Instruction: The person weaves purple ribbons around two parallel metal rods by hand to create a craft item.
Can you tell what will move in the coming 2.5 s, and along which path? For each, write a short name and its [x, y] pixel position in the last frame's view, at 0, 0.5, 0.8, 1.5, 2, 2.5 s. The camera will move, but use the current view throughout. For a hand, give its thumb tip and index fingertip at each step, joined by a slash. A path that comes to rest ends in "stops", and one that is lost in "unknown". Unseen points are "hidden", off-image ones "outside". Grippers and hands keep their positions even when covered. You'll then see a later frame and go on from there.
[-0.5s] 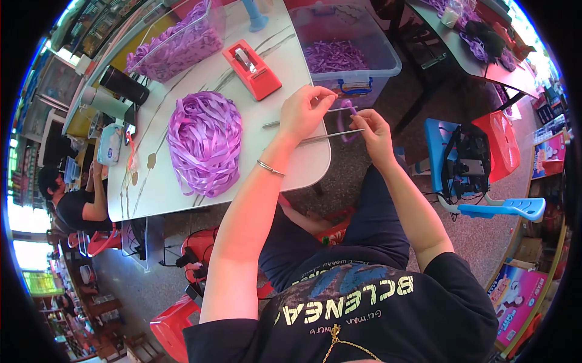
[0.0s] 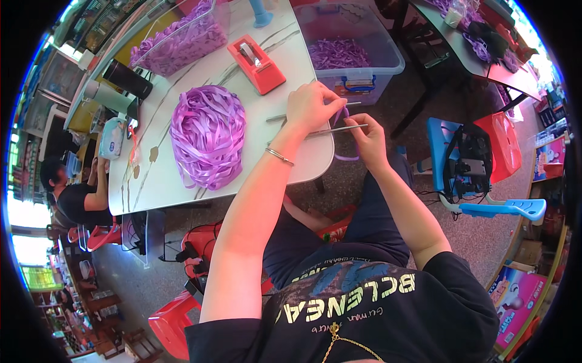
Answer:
single purple ribbon strip: [343, 120] [353, 144] [355, 176] [356, 180] [368, 86] [342, 100]
right hand: [347, 122]/[347, 121] [357, 179]/[354, 179] [361, 252]/[360, 249] [364, 259]/[358, 257] [426, 56]/[379, 40] [332, 63]/[324, 71]

